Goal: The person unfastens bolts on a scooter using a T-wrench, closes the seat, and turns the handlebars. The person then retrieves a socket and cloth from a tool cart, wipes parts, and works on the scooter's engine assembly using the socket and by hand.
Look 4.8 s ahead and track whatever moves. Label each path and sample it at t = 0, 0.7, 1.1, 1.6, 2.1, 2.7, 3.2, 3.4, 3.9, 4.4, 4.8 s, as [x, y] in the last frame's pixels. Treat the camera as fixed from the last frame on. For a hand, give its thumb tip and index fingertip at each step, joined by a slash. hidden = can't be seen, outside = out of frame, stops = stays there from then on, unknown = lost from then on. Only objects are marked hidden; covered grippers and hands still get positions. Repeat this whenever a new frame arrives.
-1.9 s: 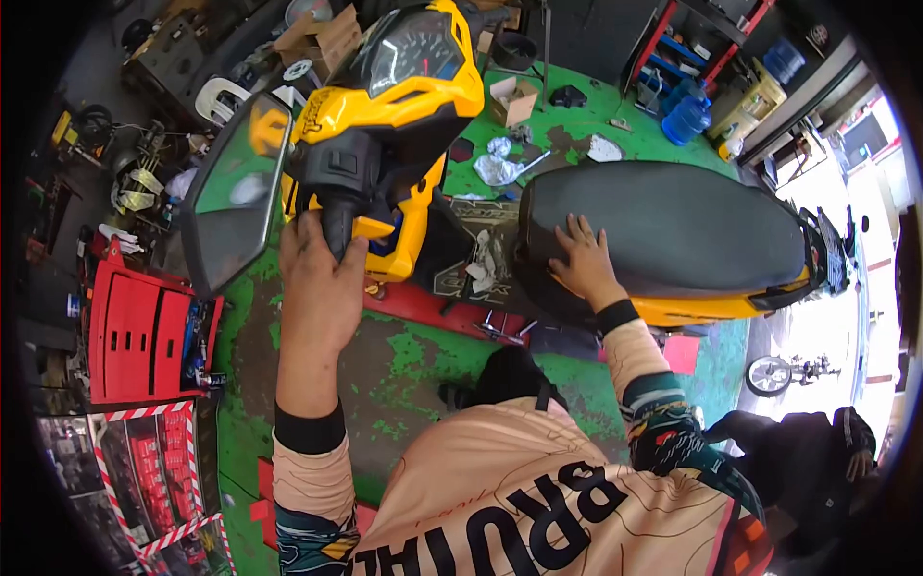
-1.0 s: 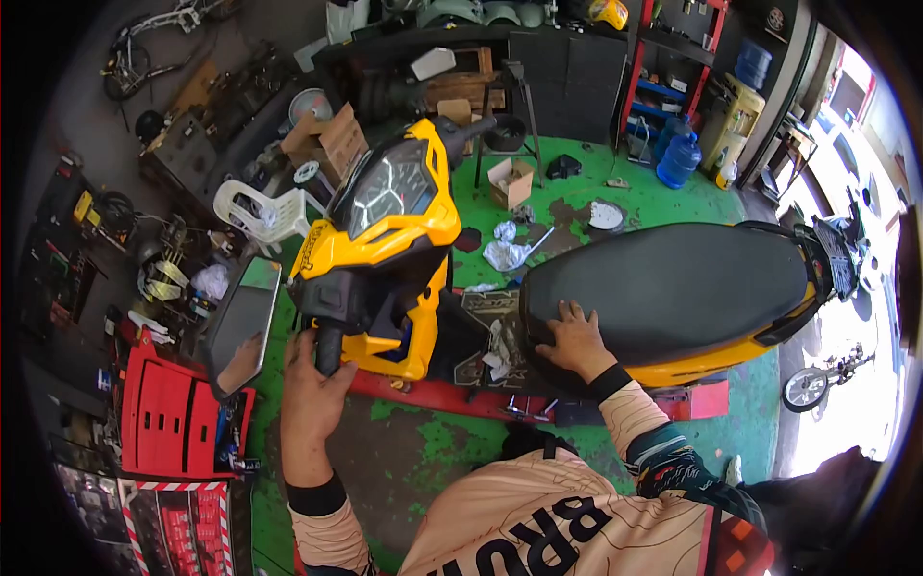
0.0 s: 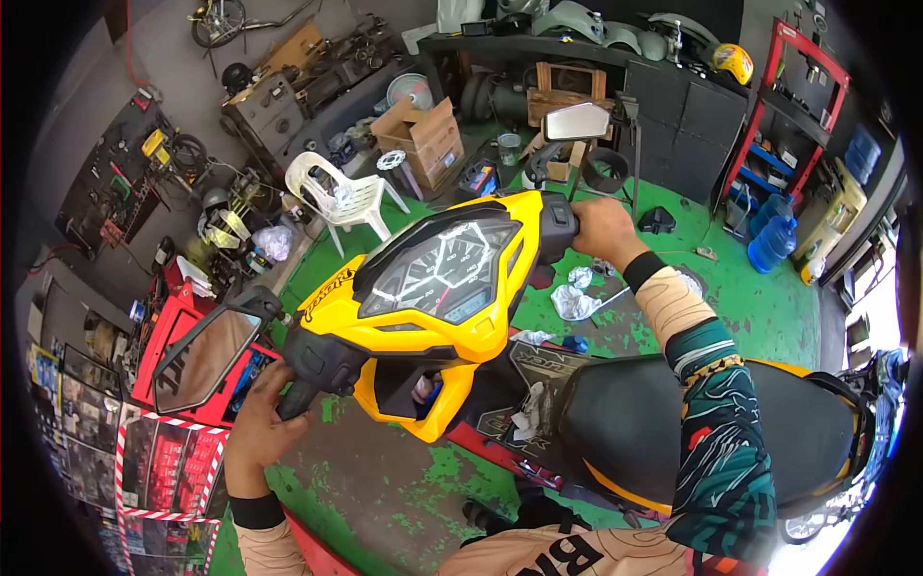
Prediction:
right hand: [573, 238]/[574, 220] [577, 242]/[576, 223] [577, 242]/[574, 211] [578, 263]/[573, 209] [577, 252]/[573, 197] [624, 260]/[636, 202] [628, 233]/[619, 223] [614, 227]/[599, 221] [606, 219]/[595, 216] [627, 216]/[611, 216] [626, 213]/[613, 217]

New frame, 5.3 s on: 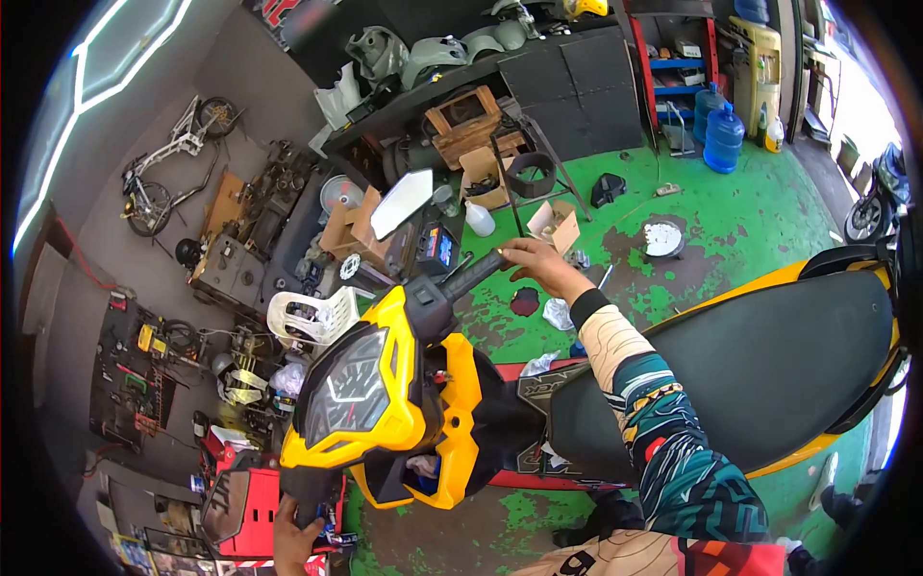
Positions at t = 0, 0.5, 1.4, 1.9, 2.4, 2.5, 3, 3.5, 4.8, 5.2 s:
yellow scooter handlebar assembly: [361, 392] [373, 382] [379, 378] [368, 387] [355, 395] [355, 393] [364, 391] [363, 394] [357, 394] [369, 385]
left hand: [315, 520]/[304, 503] [312, 527]/[300, 509] [320, 518]/[293, 509] [308, 528]/[287, 519] [299, 537]/[277, 524] [304, 533]/[286, 521] [307, 531]/[294, 516] [316, 527]/[303, 508] [318, 522]/[306, 504] [309, 527]/[290, 506]
right hand: [506, 251]/[501, 255] [498, 264]/[489, 256] [506, 253]/[490, 242] [500, 269]/[489, 248] [489, 273]/[484, 257] [488, 273]/[484, 258] [487, 269]/[481, 257] [458, 306]/[445, 285] [531, 270]/[526, 247] [506, 265]/[493, 253]

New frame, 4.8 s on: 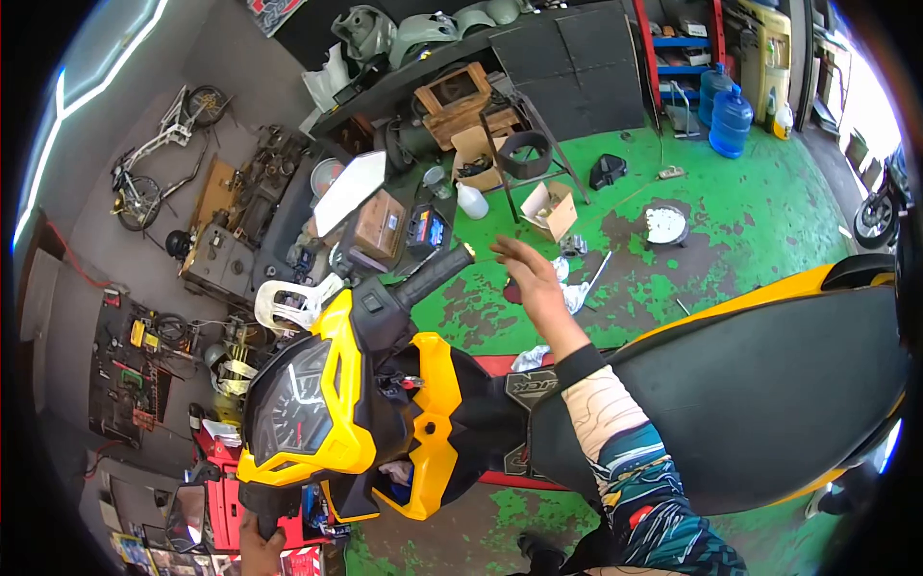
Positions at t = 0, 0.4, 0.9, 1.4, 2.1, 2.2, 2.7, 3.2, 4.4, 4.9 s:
yellow scooter handlebar assembly: [320, 400] [322, 399] [317, 402] [309, 403] [304, 408] [303, 410] [310, 402] [311, 405] [323, 401] [319, 400]
left hand: [281, 534]/[271, 514] [276, 536]/[258, 514] [275, 537]/[251, 522] [271, 539]/[258, 534] [263, 546]/[259, 547] [262, 548]/[258, 549] [270, 542]/[258, 538] [274, 543]/[256, 538] [276, 537]/[266, 522] [277, 530]/[267, 511]
right hand: [505, 267]/[500, 239] [475, 261]/[462, 246] [464, 268]/[454, 249] [462, 269]/[456, 247] [463, 273]/[460, 247] [464, 273]/[461, 247] [472, 268]/[460, 242] [465, 275]/[456, 254] [448, 264]/[449, 265] [504, 226]/[489, 228]

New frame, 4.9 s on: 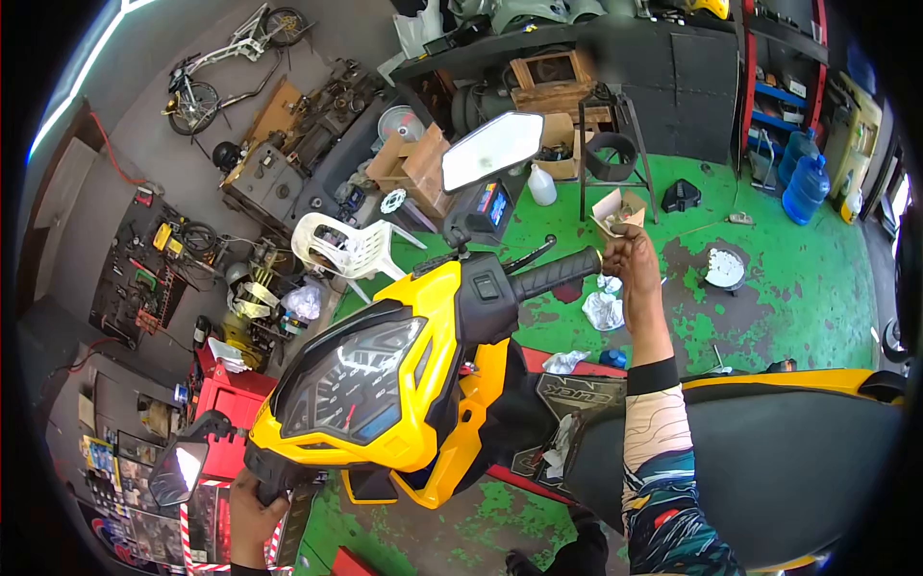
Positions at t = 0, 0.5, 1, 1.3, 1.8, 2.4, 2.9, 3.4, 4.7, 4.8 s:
yellow scooter handlebar assembly: [382, 382] [379, 384] [409, 361] [403, 368] [408, 363] [416, 356] [414, 351] [362, 393] [358, 380] [353, 392]
left hand: [282, 502]/[274, 478] [284, 499]/[267, 471] [289, 498]/[269, 465] [289, 499]/[269, 467] [290, 498]/[270, 468] [287, 498]/[270, 469] [284, 496]/[269, 464] [286, 491]/[276, 458] [269, 479]/[268, 446] [268, 494]/[270, 460]
right hand: [636, 241]/[610, 235] [552, 295]/[552, 242] [541, 302]/[538, 266] [523, 332]/[492, 278] [526, 324]/[507, 276] [536, 298]/[527, 266] [541, 306]/[529, 258] [575, 574]/[586, 560] outside outside

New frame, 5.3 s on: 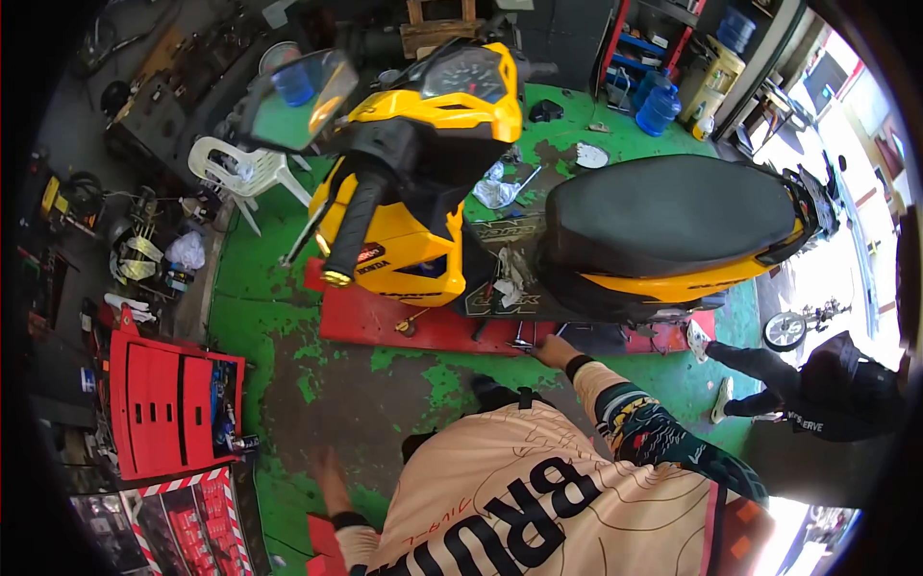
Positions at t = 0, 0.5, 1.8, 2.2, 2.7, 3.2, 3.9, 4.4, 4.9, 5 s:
small dark metal hand tool: hidden hidden hidden hidden hidden hidden [502, 247] [502, 247] [473, 215] [465, 206]
left hand: [327, 453]/[323, 447] [287, 484]/[284, 479] [189, 277]/[193, 271] [209, 200]/[215, 194] [213, 206]/[217, 206] [286, 101]/[291, 99] [387, 83]/[394, 83] [411, 89]/[417, 90] unknown
right hand: [531, 352]/[538, 354] [483, 392]/[492, 391] [283, 411]/[288, 415] [265, 320]/[265, 328] [295, 167]/[298, 173] [308, 192]/[309, 199] [409, 146]/[408, 154] [465, 199]/[465, 208] unknown

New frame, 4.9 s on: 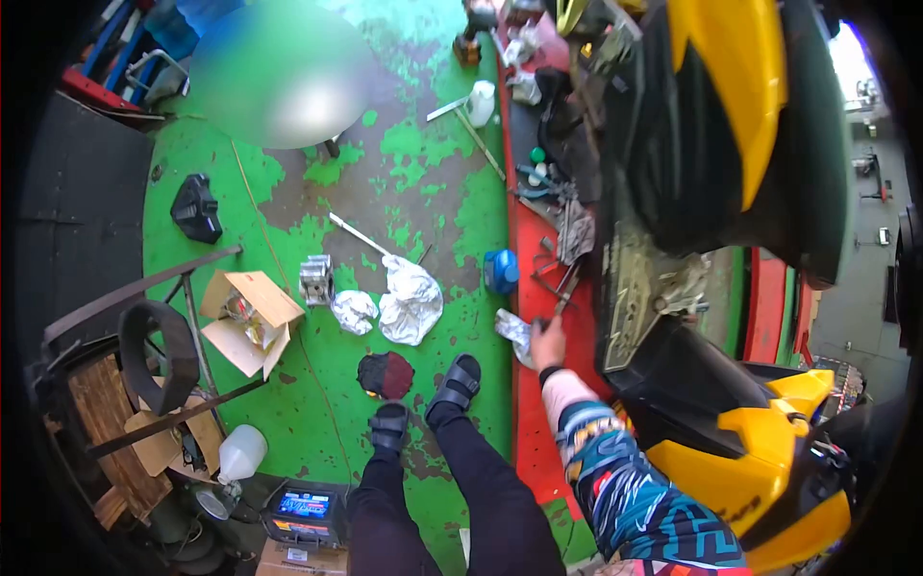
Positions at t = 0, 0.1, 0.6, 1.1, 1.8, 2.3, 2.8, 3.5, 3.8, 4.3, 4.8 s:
small dark metal hand tool: [530, 357] [519, 376] outside outside [710, 552] hidden hidden hidden [833, 515] [764, 510] [765, 505]

